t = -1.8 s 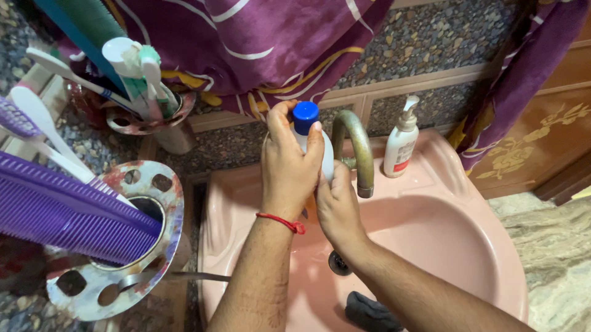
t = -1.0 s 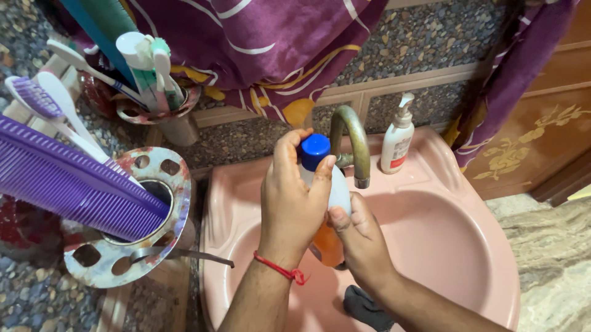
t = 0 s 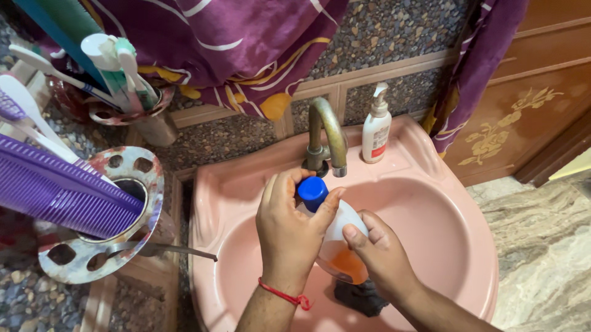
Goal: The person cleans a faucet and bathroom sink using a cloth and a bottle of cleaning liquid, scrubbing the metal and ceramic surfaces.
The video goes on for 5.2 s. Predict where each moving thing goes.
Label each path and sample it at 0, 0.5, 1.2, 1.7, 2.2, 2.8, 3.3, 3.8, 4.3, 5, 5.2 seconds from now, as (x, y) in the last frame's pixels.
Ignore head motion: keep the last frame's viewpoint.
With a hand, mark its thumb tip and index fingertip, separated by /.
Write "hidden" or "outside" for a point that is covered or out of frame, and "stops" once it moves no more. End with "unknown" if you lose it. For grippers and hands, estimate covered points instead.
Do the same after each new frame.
translucent bottle of orange cleaner: (339, 240) (334, 242) (333, 241) (331, 239) (335, 235) (328, 228) (328, 228) (326, 228) (318, 220) (307, 220) (302, 219)
blue bottle cap: (312, 193) (260, 192) (271, 205) (274, 183) (308, 189) (271, 180) (281, 201) (278, 206) (251, 212) (252, 227) (253, 223)
left hand: (339, 192)/(309, 176) (266, 172)/(267, 173) (291, 202)/(267, 176) (289, 184)/(275, 170) (330, 194)/(310, 178) (284, 174)/(270, 169) (305, 184)/(302, 181) (308, 192)/(297, 191) (272, 193)/(271, 191) (269, 213)/(264, 201) (278, 219)/(272, 203)
right hand: (349, 228)/(343, 233) (349, 228)/(345, 236) (347, 229)/(342, 235) (343, 226)/(338, 232) (346, 223)/(339, 230) (341, 216)/(334, 222) (340, 213)/(333, 220) (337, 212)/(332, 221) (323, 198)/(320, 204) (282, 192)/(302, 190) (273, 190)/(300, 193)

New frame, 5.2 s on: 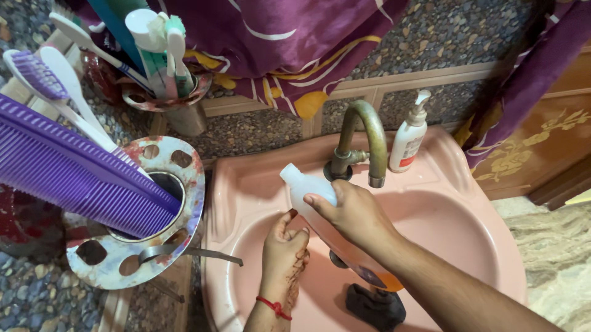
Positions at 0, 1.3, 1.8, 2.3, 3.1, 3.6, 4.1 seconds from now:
translucent bottle of orange cleaner: (337, 235) (320, 206) (325, 217) (339, 222) (353, 231) (337, 233) (355, 239)
blue bottle cap: (279, 232) (286, 210) (293, 218) (309, 220) (322, 223) (307, 235) (323, 236)
left hand: (307, 231)/(298, 211) (273, 177)/(287, 178) (276, 186)/(292, 196) (294, 188)/(308, 195) (309, 191)/(326, 200) (292, 202)/(307, 208) (309, 203)/(324, 210)
right hand: (308, 200)/(335, 204) (282, 168)/(307, 173) (284, 181)/(311, 185) (302, 184)/(323, 187) (315, 188)/(334, 190) (298, 200)/(321, 206) (317, 201)/(337, 203)

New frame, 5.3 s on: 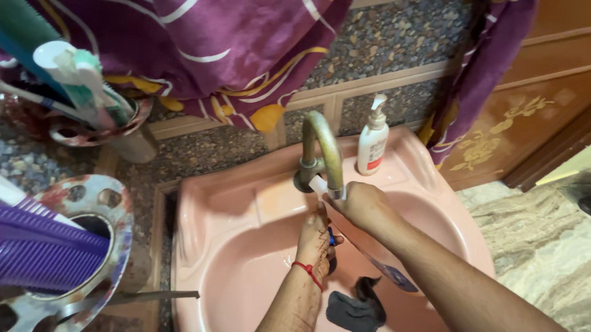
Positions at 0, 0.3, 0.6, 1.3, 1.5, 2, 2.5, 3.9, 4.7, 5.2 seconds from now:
translucent bottle of orange cleaner: (364, 242) (388, 242) (400, 240) (402, 239) (403, 239) (406, 239) (406, 243) (399, 272) (376, 294) (378, 295)
blue bottle cap: (331, 237) (351, 233) (362, 229) (365, 228) (367, 227) (368, 226) (368, 231) (315, 238) (292, 230) (294, 228)
left hand: (318, 201)/(331, 213) (341, 199)/(353, 210) (354, 194)/(364, 204) (355, 192)/(369, 210) (358, 192)/(368, 210) (361, 189)/(370, 208) (363, 194)/(371, 216) (303, 222)/(302, 218) (307, 216)/(295, 208) (306, 213)/(299, 205)
right hand: (324, 198)/(347, 206) (346, 195)/(372, 201) (359, 192)/(383, 199) (361, 190)/(387, 200) (363, 189)/(388, 199) (365, 187)/(390, 200) (365, 189)/(392, 210) (380, 219)/(386, 235) (352, 255)/(365, 263) (354, 259)/(366, 268)

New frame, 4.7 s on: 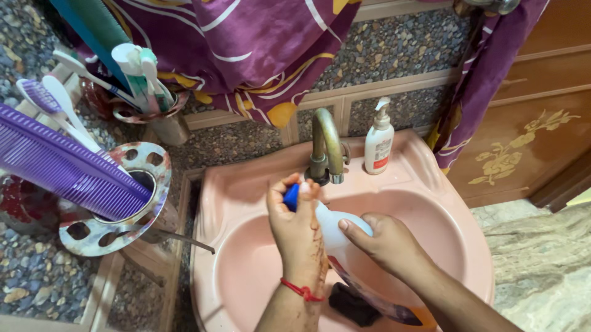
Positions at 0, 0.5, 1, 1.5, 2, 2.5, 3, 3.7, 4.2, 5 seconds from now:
translucent bottle of orange cleaner: (363, 262) (364, 262) (368, 257) (371, 255) (369, 257) (367, 255) (363, 253) (359, 252) (363, 253) (369, 246)
blue bottle cap: (293, 196) (295, 196) (296, 199) (304, 172) (285, 178) (300, 177) (318, 171) (332, 189) (334, 183) (326, 164)
small pale bottle plug: hidden hidden hidden hidden (295, 190) (311, 201) (319, 199) hidden hidden (327, 197)
left hand: (305, 185)/(297, 180) (305, 184)/(301, 179) (304, 193)/(286, 180) (302, 175)/(296, 166) (278, 178)/(292, 178) (284, 175)/(306, 178) (302, 161)/(325, 171) (329, 179)/(339, 180) (325, 176)/(338, 178) (317, 161)/(323, 150)
right hand: (343, 225)/(357, 238) (344, 228)/(357, 241) (355, 225)/(362, 236) (358, 223)/(365, 235) (355, 225)/(363, 237) (352, 224)/(360, 234) (349, 225)/(359, 237) (344, 230)/(358, 237) (350, 231)/(362, 239) (364, 217)/(367, 231)

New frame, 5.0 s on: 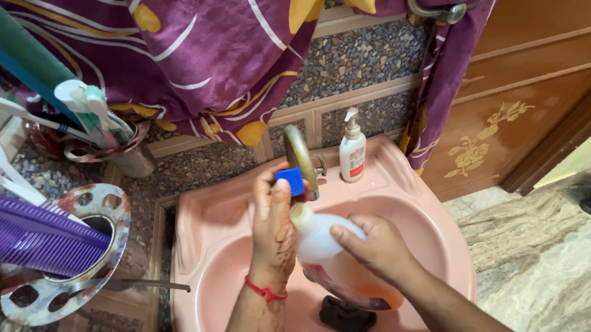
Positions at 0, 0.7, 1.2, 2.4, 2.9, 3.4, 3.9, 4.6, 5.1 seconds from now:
translucent bottle of orange cleaner: (343, 259) (332, 250) (325, 246) (318, 249) (316, 247) (314, 260) (317, 253) (313, 253) (312, 259)
blue bottle cap: (290, 182) (291, 191) (284, 197) (272, 204) (280, 198) (276, 211) (276, 210) (277, 210) (279, 214)
left hand: (280, 181)/(286, 167) (300, 204)/(280, 191) (289, 218)/(281, 180) (288, 215)/(277, 181) (270, 214)/(264, 185) (289, 224)/(278, 180) (295, 224)/(283, 190) (301, 221)/(276, 196) (302, 221)/(271, 195)
right hand: (335, 230)/(340, 243) (333, 216)/(332, 232) (326, 220)/(322, 230) (314, 223)/(312, 231) (317, 216)/(322, 233) (320, 216)/(320, 238) (318, 217)/(321, 238) (315, 218)/(319, 238) (321, 217)/(321, 239)

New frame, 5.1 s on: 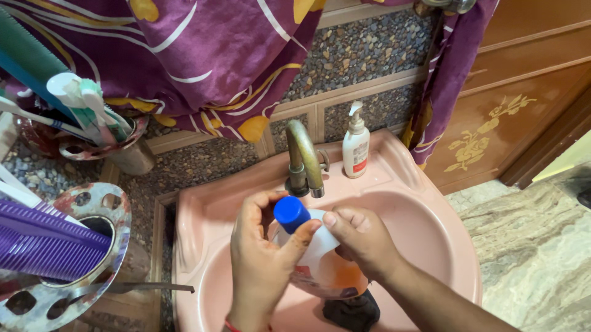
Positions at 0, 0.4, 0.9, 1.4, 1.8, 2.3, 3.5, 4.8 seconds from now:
translucent bottle of orange cleaner: (323, 258) (322, 260) (316, 252) (317, 262) (317, 268) (318, 261) (288, 256) (291, 260)
blue bottle cap: (291, 214) (295, 219) (294, 209) (299, 233) (303, 224) (304, 235) (280, 233) (289, 246)
dark grey cloth: (352, 312) (352, 312) (352, 312) (352, 312) (352, 312) (352, 312) (346, 297) (302, 214)
left hand: (316, 221)/(282, 194) (311, 240)/(305, 201) (312, 227)/(289, 203) (317, 257)/(317, 228) (322, 242)/(311, 214) (322, 256)/(317, 223) (292, 244)/(286, 224) (296, 259)/(297, 237)
right hand: (331, 215)/(332, 238) (327, 219)/(329, 235) (327, 238)/(321, 227) (330, 252)/(318, 238) (333, 238)/(328, 234) (333, 253)/(326, 243) (324, 290)/(315, 257) (304, 216)/(303, 216)

